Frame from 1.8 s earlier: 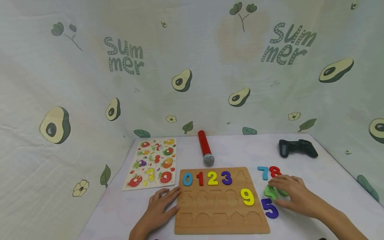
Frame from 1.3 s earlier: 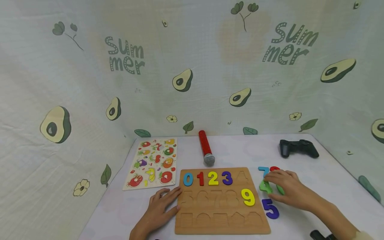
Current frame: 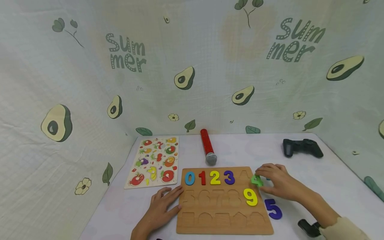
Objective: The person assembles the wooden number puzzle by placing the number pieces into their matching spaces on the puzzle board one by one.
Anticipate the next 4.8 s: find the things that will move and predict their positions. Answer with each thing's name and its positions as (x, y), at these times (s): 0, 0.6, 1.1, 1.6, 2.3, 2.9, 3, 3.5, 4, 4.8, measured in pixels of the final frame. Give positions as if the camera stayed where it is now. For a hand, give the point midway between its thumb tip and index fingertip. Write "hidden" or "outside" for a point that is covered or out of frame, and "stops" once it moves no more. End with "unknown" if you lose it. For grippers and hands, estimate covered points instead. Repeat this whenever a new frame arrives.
green wooden number 4: (257, 181) (253, 178) (249, 177) (246, 176) stops
right hand: (259, 186) (255, 184) (251, 182) (248, 181) (247, 181) (247, 181) (247, 181) (256, 183) (264, 195) (270, 211)

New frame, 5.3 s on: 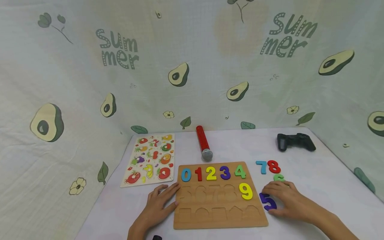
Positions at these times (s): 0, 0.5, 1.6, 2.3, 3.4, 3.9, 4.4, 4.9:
purple wooden number 5: (268, 202) (267, 196) (252, 191) (241, 191) (226, 192) (220, 192) (212, 191) (207, 192)
right hand: (266, 208) (265, 201) (251, 195) (240, 196) (224, 197) (218, 196) (210, 196) (205, 195)

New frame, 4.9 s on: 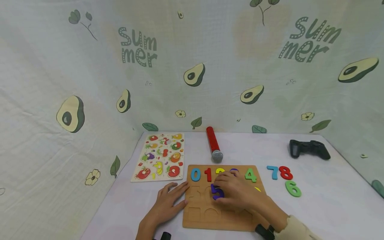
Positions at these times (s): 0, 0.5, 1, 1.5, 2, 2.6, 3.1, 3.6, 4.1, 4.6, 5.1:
purple wooden number 5: (217, 193) (211, 193) (204, 192) (199, 192) (196, 193) stops
right hand: (215, 196) (208, 196) (201, 196) (196, 195) (193, 195) (192, 198) (197, 197) (214, 196) (234, 192) (248, 193) (267, 191)

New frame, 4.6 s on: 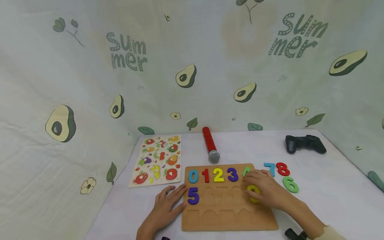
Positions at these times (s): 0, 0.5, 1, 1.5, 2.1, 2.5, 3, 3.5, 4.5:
green wooden number 6: (290, 185) (290, 185) (290, 185) (290, 185) (291, 184) (291, 184) (292, 188) (289, 187) (278, 189)
right hand: (246, 192) (264, 188) (274, 186) (283, 186) (290, 188) (292, 189) (294, 193) (290, 192) (279, 195)

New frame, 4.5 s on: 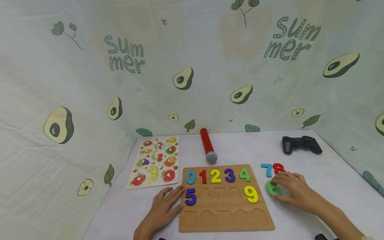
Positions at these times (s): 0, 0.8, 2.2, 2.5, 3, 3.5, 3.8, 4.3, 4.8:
green wooden number 6: (274, 189) (265, 190) (250, 193) (246, 195) (238, 195) (229, 195) (225, 195) (216, 196) (207, 196)
right hand: (275, 195) (266, 196) (249, 199) (245, 200) (238, 200) (229, 201) (223, 201) (214, 202) (207, 202)

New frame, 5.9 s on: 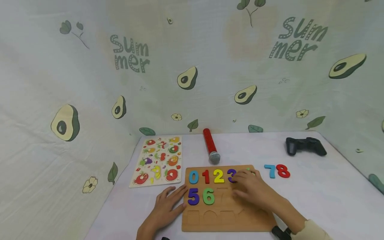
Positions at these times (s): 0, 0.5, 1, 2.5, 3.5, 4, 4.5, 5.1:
blue wooden number 7: (271, 171) (271, 171) (272, 175) (270, 171) (263, 175) (260, 180) (253, 182) (248, 185)
right hand: (234, 190) (254, 183) (266, 177) (272, 177) (265, 181) (261, 187) (255, 189) (249, 192)

